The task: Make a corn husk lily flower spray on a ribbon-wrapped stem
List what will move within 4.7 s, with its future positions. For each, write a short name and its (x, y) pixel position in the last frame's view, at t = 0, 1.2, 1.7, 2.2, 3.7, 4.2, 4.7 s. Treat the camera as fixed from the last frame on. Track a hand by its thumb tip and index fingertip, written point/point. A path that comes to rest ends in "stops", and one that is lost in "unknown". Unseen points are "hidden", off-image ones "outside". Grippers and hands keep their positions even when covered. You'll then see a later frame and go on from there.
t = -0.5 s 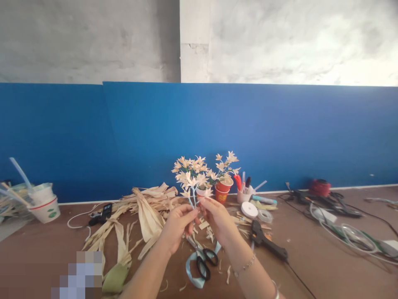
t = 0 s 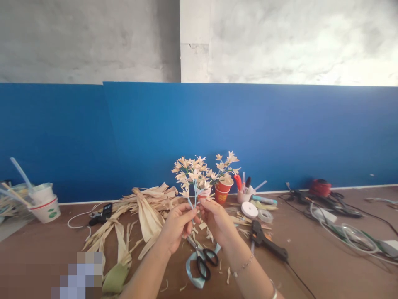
corn husk lily spray with blue stem: (193, 189) (150, 178) (150, 177) (136, 175) (173, 170) (167, 168) (150, 167)
black-handled scissors: (201, 255) (201, 239) (208, 240) (202, 242) (185, 240) (189, 237) (194, 231)
curled light blue ribbon piece: (195, 270) (195, 270) (195, 270) (195, 270) (185, 266) (183, 267) (199, 261)
left hand: (199, 209)/(198, 213) (161, 191)/(159, 193) (162, 190)/(160, 193) (151, 186)/(149, 190) (178, 197)/(177, 194) (175, 193)/(172, 191) (166, 191)/(163, 190)
right hand: (201, 200)/(202, 206) (214, 248)/(204, 241) (217, 251)/(207, 235) (212, 251)/(205, 247) (195, 248)/(191, 245) (199, 245)/(195, 246) (204, 238)/(196, 231)

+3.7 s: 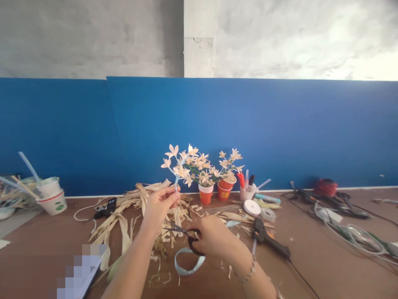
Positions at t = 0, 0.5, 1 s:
corn husk lily spray with blue stem: (177, 167) (170, 164) (154, 164)
black-handled scissors: (188, 235) (193, 233) (197, 227)
curled light blue ribbon piece: (189, 261) (186, 261) (201, 257)
left hand: (181, 193)/(180, 190) (178, 190)/(175, 187) (170, 187)/(166, 186)
right hand: (198, 243)/(194, 240) (201, 241)/(198, 241) (206, 234)/(198, 227)

